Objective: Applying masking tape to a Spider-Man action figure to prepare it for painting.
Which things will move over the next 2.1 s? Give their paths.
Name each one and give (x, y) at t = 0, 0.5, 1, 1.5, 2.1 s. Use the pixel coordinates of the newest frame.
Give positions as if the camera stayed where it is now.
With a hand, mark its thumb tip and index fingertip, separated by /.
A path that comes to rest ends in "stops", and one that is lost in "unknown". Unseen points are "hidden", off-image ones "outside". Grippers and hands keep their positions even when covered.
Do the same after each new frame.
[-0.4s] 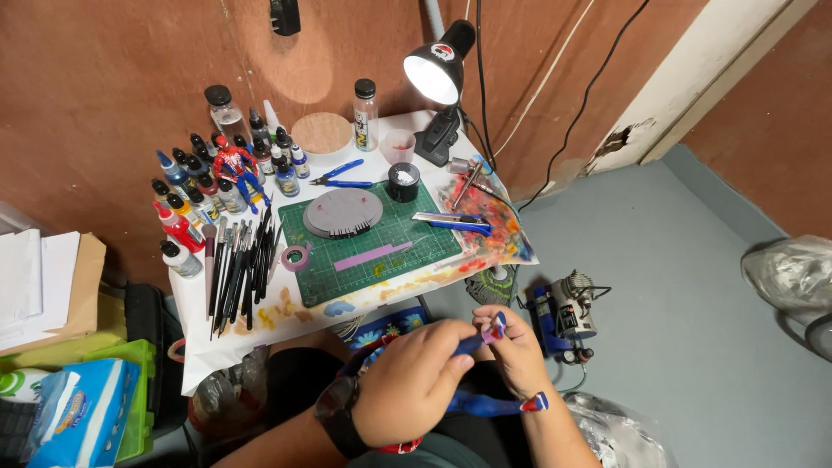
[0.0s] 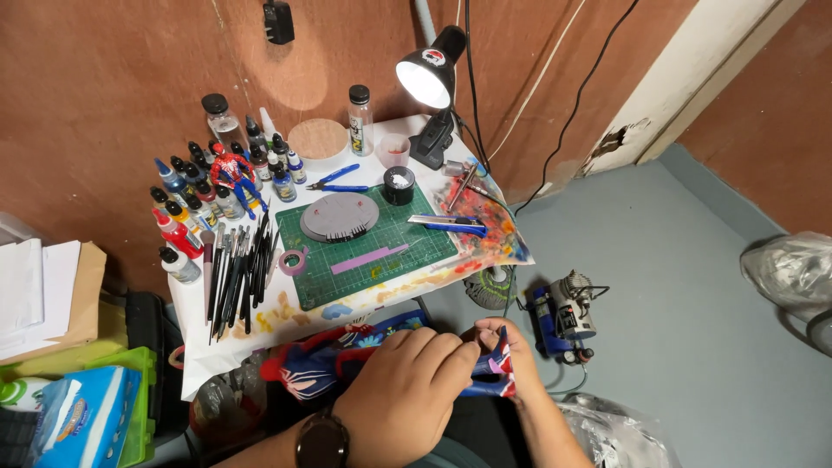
large Spider-Man action figure: (358, 367) (336, 354) (339, 352) (391, 348) (396, 340)
left hand: (459, 374)/(479, 348) (453, 364)/(466, 330) (442, 355)/(460, 328) (391, 272)/(407, 265) (387, 261)/(404, 253)
right hand: (481, 333)/(478, 325) (482, 334)/(478, 331) (484, 333)/(478, 330) (474, 338)/(469, 333) (472, 341)/(465, 337)

